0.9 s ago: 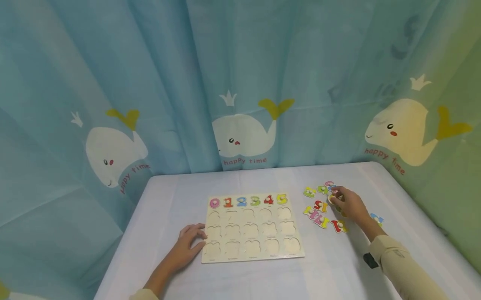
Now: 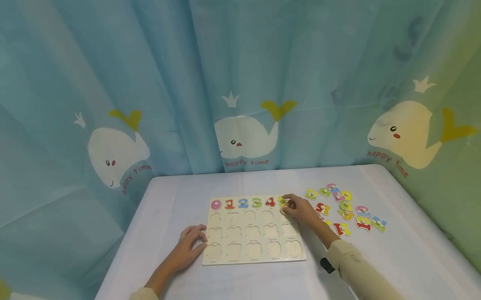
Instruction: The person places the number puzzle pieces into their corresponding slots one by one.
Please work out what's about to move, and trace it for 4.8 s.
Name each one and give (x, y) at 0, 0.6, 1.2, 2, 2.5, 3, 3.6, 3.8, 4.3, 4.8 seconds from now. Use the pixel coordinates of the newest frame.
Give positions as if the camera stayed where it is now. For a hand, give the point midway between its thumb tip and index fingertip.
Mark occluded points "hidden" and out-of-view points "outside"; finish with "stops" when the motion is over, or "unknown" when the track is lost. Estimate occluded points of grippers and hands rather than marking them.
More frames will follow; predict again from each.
orange number 6 puzzle piece: (284, 209) (256, 213) (248, 215) (222, 216) (215, 217) stops
right hand: (283, 204) (253, 210) (244, 212) (219, 217) (213, 214) (212, 215) (212, 214) (212, 215) (213, 215) (234, 208)

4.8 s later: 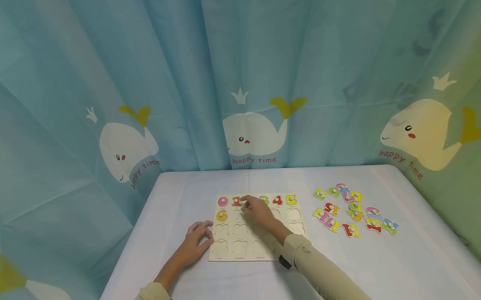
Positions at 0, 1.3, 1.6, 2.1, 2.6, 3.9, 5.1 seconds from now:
pink number 7 puzzle piece: (348, 196) (348, 196) (348, 196) (348, 194) (332, 195) (251, 214) (239, 214)
right hand: (240, 206) (339, 195) (349, 197) (349, 194) (330, 190) (251, 209) (237, 210)

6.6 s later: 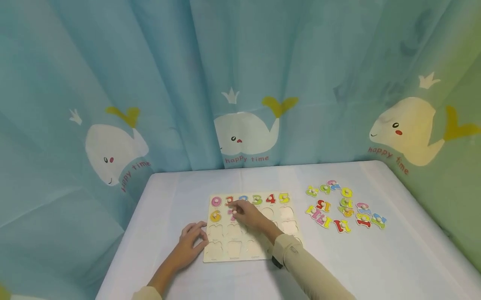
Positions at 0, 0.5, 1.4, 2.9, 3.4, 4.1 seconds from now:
yellow number 8 puzzle piece: (346, 193) (346, 193) (346, 193) (346, 193) (340, 190) (290, 202)
right hand: (230, 212) (230, 211) (247, 202) (350, 191) (345, 186) (291, 198)

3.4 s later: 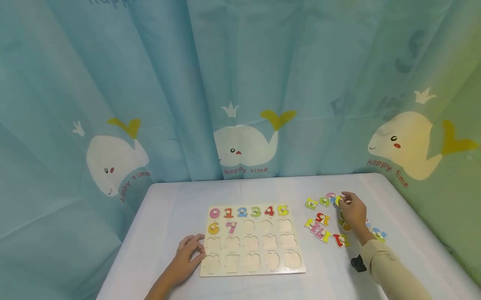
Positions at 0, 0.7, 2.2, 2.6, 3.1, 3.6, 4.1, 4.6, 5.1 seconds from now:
yellow number 8 puzzle piece: (339, 202) (288, 213) (248, 226) stops
green number 9 puzzle piece: (324, 202) (324, 202) (324, 202) (324, 202) (324, 202) (324, 201) (323, 201) (324, 202) (292, 215)
right hand: (343, 197) (290, 209) (245, 224) (250, 223) (276, 211) (308, 202) (321, 201) (322, 201) (291, 209)

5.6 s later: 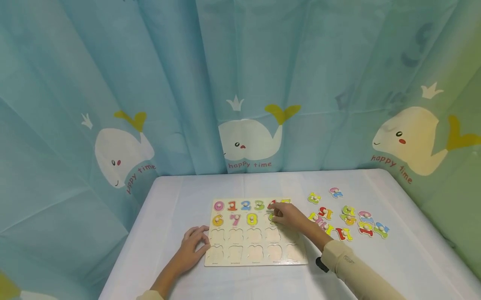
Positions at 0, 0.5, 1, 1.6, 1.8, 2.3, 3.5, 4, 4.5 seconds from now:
blue and pink number 10 puzzle piece: (365, 217) (365, 217) (365, 217) (365, 217) (365, 217) (365, 217) (362, 213) (310, 213) (290, 217)
right hand: (270, 216) (266, 216) (267, 217) (294, 209) (309, 205) (335, 206) (363, 207) (312, 206) (289, 214)

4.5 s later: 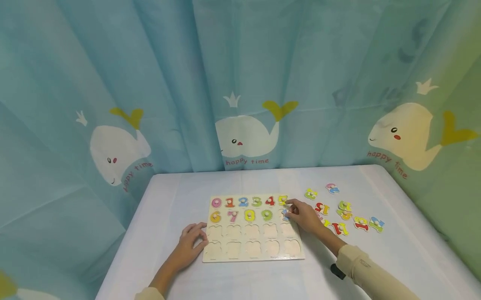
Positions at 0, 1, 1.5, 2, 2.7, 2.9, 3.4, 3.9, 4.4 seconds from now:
red and yellow number 11 puzzle piece: (340, 228) (340, 228) (340, 228) (340, 228) (340, 228) (340, 228) (341, 233) (344, 230) (322, 220)
right hand: (286, 210) (281, 212) (288, 204) (319, 193) (337, 213) (337, 222) (338, 230) (342, 229) (319, 217)

